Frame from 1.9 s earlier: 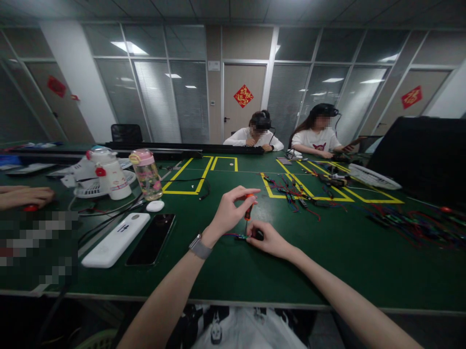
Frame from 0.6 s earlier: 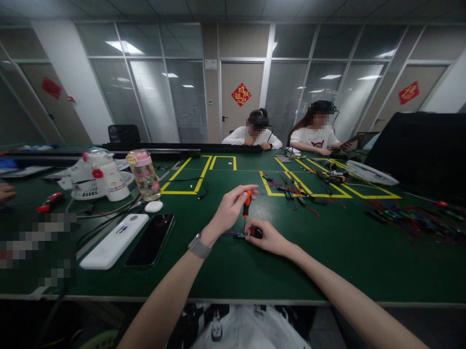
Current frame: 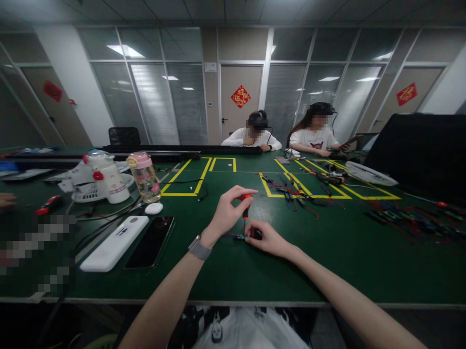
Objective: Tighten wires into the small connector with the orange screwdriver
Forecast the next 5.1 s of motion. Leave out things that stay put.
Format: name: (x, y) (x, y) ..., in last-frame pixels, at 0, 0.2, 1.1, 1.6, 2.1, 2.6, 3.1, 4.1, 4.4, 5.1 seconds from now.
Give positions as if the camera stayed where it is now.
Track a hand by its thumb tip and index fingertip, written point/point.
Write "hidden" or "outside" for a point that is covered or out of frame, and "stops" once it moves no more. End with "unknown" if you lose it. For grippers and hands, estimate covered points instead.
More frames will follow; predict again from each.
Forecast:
left hand: (254, 199)/(258, 194) (249, 196)/(259, 192) (248, 195)/(255, 193) (247, 197)/(256, 191) (242, 194)/(251, 186) (246, 196)/(254, 188) (249, 199)/(254, 192) (251, 201)/(256, 194) (252, 202)/(255, 197) (249, 196)/(256, 193)

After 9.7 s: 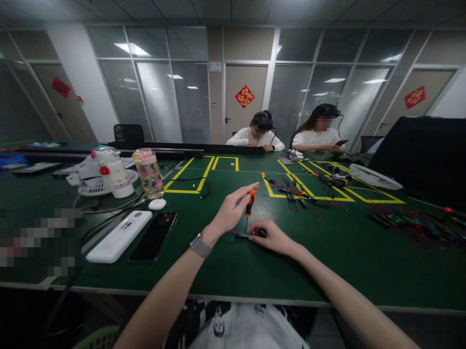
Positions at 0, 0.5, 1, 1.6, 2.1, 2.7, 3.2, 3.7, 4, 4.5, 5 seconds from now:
left hand: (251, 196)/(260, 184) (250, 194)/(261, 187) (252, 195)/(261, 186) (252, 195)/(262, 187) (253, 196)/(260, 186) (256, 199)/(259, 192) stops

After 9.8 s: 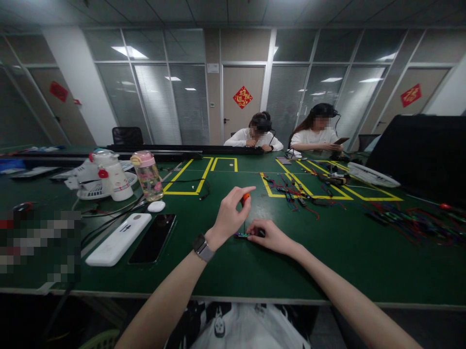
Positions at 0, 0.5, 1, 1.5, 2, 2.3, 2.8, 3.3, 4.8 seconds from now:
left hand: (250, 199)/(256, 188) (255, 198)/(254, 195) (173, 216)/(166, 206) (171, 224)/(170, 213) (171, 225)/(172, 214) (171, 226)/(173, 215) (170, 227)/(173, 215) (223, 209)/(228, 191) (255, 199)/(260, 191)
right hand: (249, 238)/(248, 237) (246, 211)/(250, 187) (247, 208)/(249, 188) (247, 209)/(249, 191) (247, 210)/(248, 193) (246, 210)/(248, 193) (246, 210)/(247, 194) (239, 215)/(243, 208) (246, 214)/(244, 209)

